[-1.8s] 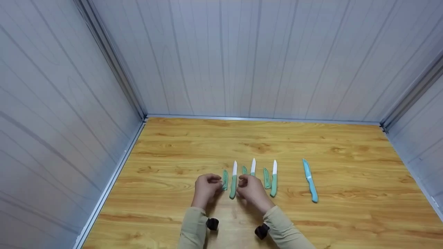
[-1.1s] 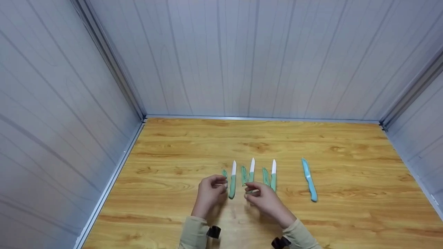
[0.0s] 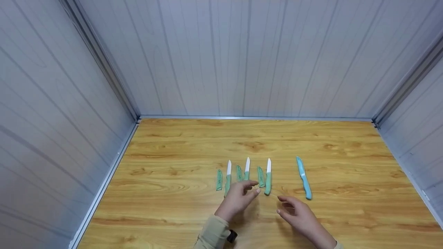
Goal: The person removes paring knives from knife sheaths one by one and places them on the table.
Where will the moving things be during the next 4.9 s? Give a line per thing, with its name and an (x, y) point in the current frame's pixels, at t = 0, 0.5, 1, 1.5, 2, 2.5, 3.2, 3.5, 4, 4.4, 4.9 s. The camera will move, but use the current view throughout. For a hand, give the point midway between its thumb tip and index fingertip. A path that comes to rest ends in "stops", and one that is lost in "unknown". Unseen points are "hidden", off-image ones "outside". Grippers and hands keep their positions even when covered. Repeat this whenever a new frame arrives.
left hand: (258, 184) (274, 188) (285, 186) (296, 175) (297, 172) stops
right hand: (275, 202) (288, 197) (297, 192) (300, 190) (301, 190) (301, 188) (301, 187) (301, 186) (303, 185) (306, 184) (309, 186)

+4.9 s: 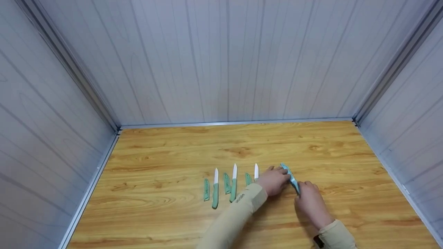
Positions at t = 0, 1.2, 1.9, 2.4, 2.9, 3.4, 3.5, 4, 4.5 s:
blue-handled paring knife: (293, 181) (296, 184) (291, 185) (283, 188) (276, 191) (270, 193) (268, 193) (264, 198) (260, 205)
blue knife sheath: (287, 171) (292, 180) (285, 182) (276, 187) (270, 189) (264, 192) (262, 193) (257, 198) (254, 206)
left hand: (287, 180) (287, 176) (281, 176) (273, 185) (268, 188) (263, 191) (262, 192) (258, 197) (254, 203)
right hand: (297, 190) (300, 188) (295, 189) (287, 191) (282, 193) (277, 194) (276, 195) (272, 198) (265, 206)

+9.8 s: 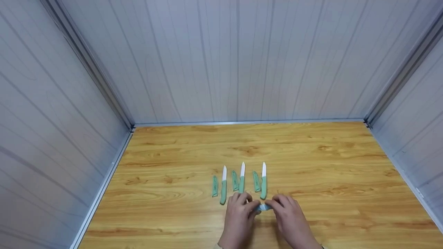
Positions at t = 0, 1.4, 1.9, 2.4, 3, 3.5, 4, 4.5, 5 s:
blue-handled paring knife: (267, 207) (270, 206) (271, 205) (272, 205) (273, 204) (279, 202) (281, 201) (282, 202) (279, 204)
blue knife sheath: (258, 208) (257, 208) (257, 208) (256, 207) (255, 206) (251, 204) (248, 203) (246, 204) (249, 207)
left hand: (258, 207) (258, 207) (258, 206) (258, 206) (257, 205) (252, 204) stops
right hand: (267, 205) (270, 204) (271, 203) (272, 203) (273, 202) (279, 200) (281, 200) (281, 201) (276, 204)

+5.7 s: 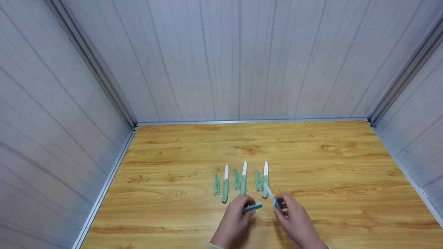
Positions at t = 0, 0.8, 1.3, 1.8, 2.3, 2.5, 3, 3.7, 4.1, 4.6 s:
blue-handled paring knife: (276, 203) (273, 206) (273, 207) (271, 207) (268, 206) (266, 205) (263, 202) (253, 198) (241, 196) (231, 193)
blue knife sheath: (253, 207) (252, 211) (252, 209) (253, 204) (253, 204) (252, 205) (250, 205) (237, 203) (219, 202) (211, 201)
left hand: (253, 206) (253, 210) (254, 208) (252, 205) (251, 203) (249, 203) (248, 203) (234, 200) (216, 199) (207, 199)
right hand: (272, 203) (268, 206) (266, 206) (265, 206) (263, 206) (262, 204) (259, 201) (250, 199) (239, 196) (229, 194)

